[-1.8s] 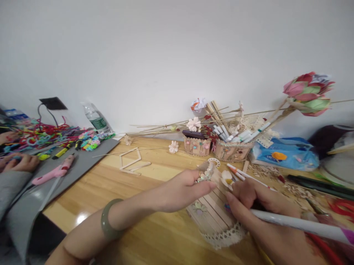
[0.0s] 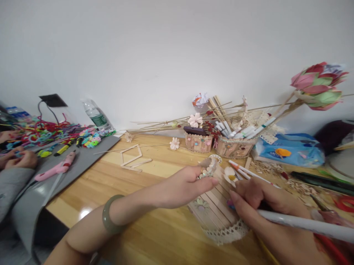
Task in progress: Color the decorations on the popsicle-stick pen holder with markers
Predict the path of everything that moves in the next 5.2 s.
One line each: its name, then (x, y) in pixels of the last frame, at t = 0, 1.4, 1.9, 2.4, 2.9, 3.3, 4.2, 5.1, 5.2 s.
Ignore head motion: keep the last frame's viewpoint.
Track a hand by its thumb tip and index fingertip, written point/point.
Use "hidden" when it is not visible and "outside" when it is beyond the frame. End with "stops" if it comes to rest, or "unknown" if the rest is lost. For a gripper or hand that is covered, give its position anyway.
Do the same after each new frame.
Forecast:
popsicle-stick pen holder with lace trim: (216, 205) (218, 205) (220, 201) (197, 163) (207, 166) (201, 164) (216, 184) stops
white marker with blue tip and purple band: (303, 223) (311, 218) (338, 197) (337, 193) outside (353, 211) (353, 210) (346, 207) (343, 206)
left hand: (220, 180)/(225, 194) (218, 179)/(220, 192) (217, 180)/(217, 192) (206, 179)/(194, 177) (180, 150)/(188, 146) (209, 175)/(197, 175) (215, 167)/(208, 172) stops
right hand: (231, 191)/(257, 219) (232, 190)/(261, 215) (251, 179)/(284, 205) (259, 168)/(281, 195) (264, 167)/(277, 186) (268, 167)/(274, 188) (259, 171)/(278, 193) (256, 172)/(275, 193) (254, 172)/(273, 193)

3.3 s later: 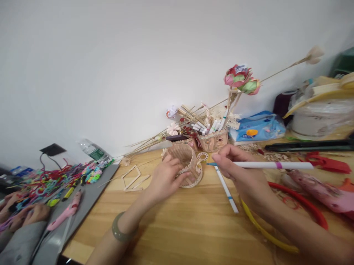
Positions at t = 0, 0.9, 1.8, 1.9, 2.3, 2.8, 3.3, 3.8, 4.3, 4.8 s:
popsicle-stick pen holder with lace trim: (182, 165) (191, 177) (190, 177) (189, 178) (191, 181) (187, 185) (181, 191) (190, 195) (205, 207) (204, 209)
white marker with blue tip and purple band: (263, 165) (262, 164) (259, 164) (258, 163) (258, 163) (258, 163) (257, 163) (252, 170) (247, 183) (246, 190)
left hand: (190, 173)/(183, 176) (185, 164)/(186, 170) (184, 164)/(186, 171) (183, 165)/(187, 171) (181, 173)/(176, 179) (169, 182)/(165, 182) (156, 197)/(152, 186) (163, 198)/(161, 189) (173, 191)/(181, 187) (203, 202)/(188, 200)
right hand: (212, 152)/(224, 166) (209, 157)/(228, 169) (209, 158)/(227, 169) (208, 159)/(227, 170) (208, 159)/(227, 169) (209, 160)/(228, 170) (208, 159)/(227, 169) (206, 158)/(215, 168) (198, 164)/(197, 169) (196, 167)/(194, 173)

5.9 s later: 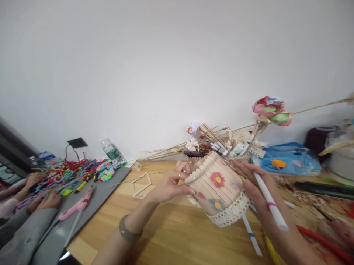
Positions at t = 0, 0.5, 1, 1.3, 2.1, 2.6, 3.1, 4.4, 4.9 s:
popsicle-stick pen holder with lace trim: (218, 190) (217, 180) (217, 181) (216, 182) (212, 188) (200, 181) stops
white marker with blue tip and purple band: (269, 199) (255, 197) (244, 212) (242, 211) (245, 201) (253, 203) hidden hidden hidden
left hand: (196, 194)/(191, 193) (193, 189)/(190, 188) (195, 185)/(194, 186) (196, 182)/(193, 187) (198, 194)/(198, 189) (197, 194)/(192, 195) (188, 175)/(197, 173) unknown
right hand: (243, 177)/(245, 166) (228, 190)/(237, 168) (215, 205)/(235, 174) (213, 202)/(232, 173) (218, 195)/(229, 175) (225, 190)/(233, 173) unknown

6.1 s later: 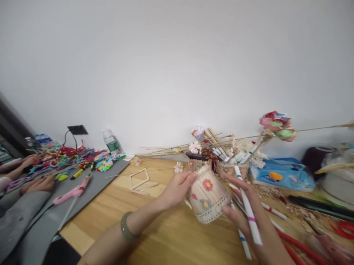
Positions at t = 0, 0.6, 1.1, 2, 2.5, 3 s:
popsicle-stick pen holder with lace trim: (207, 194) (210, 192) (213, 207) (218, 214) (218, 214) (215, 211)
white marker with blue tip and purple band: (248, 208) (237, 205) (280, 202) (289, 252) outside outside
small white marker cap: (238, 172) (240, 174) (229, 192) hidden hidden hidden
left hand: (199, 172)/(194, 186) (194, 168)/(196, 184) (210, 199)/(209, 207) (217, 228)/(221, 218) (201, 211)/(226, 206) (220, 223)/(210, 227)
right hand: (222, 202)/(225, 179) (212, 213)/(226, 178) (269, 189)/(242, 193) (220, 222)/(229, 237) outside (277, 191)/(276, 190)

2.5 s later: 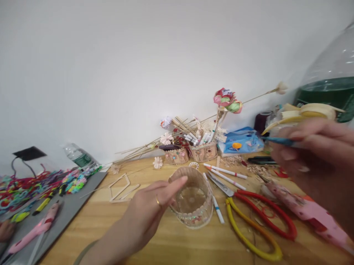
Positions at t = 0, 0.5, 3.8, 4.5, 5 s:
popsicle-stick pen holder with lace trim: (191, 197) (185, 193) (188, 207) stops
white marker with blue tip and purple band: (310, 146) (276, 176) (227, 205) (240, 205) (238, 205)
left hand: (166, 199)/(185, 186) (188, 202)/(183, 208) (179, 186)/(178, 209) stops
right hand: (303, 127)/(296, 142) (222, 159)/(223, 159) (194, 189)/(209, 205) (196, 191)/(212, 204) (193, 187)/(216, 202)

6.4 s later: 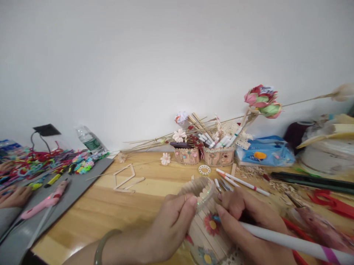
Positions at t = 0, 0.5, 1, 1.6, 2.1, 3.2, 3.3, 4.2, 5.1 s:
white marker with blue tip and purple band: (289, 242) (287, 241) (288, 238) (291, 236) (286, 233) (288, 233) stops
right hand: (221, 203)/(244, 228) (216, 203)/(242, 226) (221, 199)/(247, 223) (223, 204)/(237, 225) (218, 203)/(238, 225) (221, 202)/(238, 224) (219, 203)/(237, 225) (222, 201)/(248, 219) (222, 204)/(238, 226)

